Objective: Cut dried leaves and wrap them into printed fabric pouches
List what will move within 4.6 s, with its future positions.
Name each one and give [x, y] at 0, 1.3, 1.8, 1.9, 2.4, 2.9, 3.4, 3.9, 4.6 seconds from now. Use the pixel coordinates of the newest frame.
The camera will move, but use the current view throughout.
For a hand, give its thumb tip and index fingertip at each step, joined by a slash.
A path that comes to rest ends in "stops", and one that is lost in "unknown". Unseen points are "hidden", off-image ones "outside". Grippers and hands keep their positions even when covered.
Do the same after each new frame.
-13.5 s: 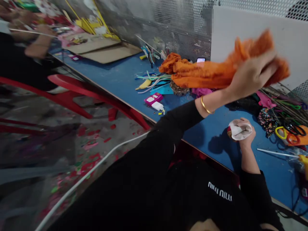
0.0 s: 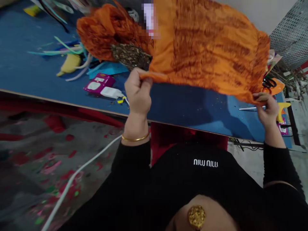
orange printed fabric piece: [209, 48] [199, 100] [202, 102] [202, 101] [204, 104] [200, 105] stops
right hand: [255, 103]/[258, 103] [249, 137]/[247, 137] [214, 102]/[222, 92] [225, 102]/[236, 95] [225, 79]/[224, 79] [223, 83]/[221, 83] [210, 88]/[209, 91] [210, 85]/[211, 87] [211, 85]/[213, 85]

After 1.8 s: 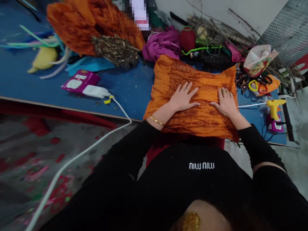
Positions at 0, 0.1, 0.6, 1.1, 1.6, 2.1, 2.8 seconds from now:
orange printed fabric piece: [197, 99] [198, 99] [200, 102] [195, 103] [193, 105] [194, 107] [194, 104]
left hand: [203, 102]/[200, 87] [199, 104]/[196, 89] [187, 66]/[187, 62] [183, 89]/[184, 92] [177, 79]/[178, 82] [165, 70]/[164, 70] [162, 66]/[158, 64]
right hand: [210, 100]/[218, 89] [221, 100]/[233, 92] [221, 75]/[220, 75] [219, 80]/[217, 80] [205, 85]/[205, 88] [206, 82]/[206, 84] [207, 82]/[208, 82]

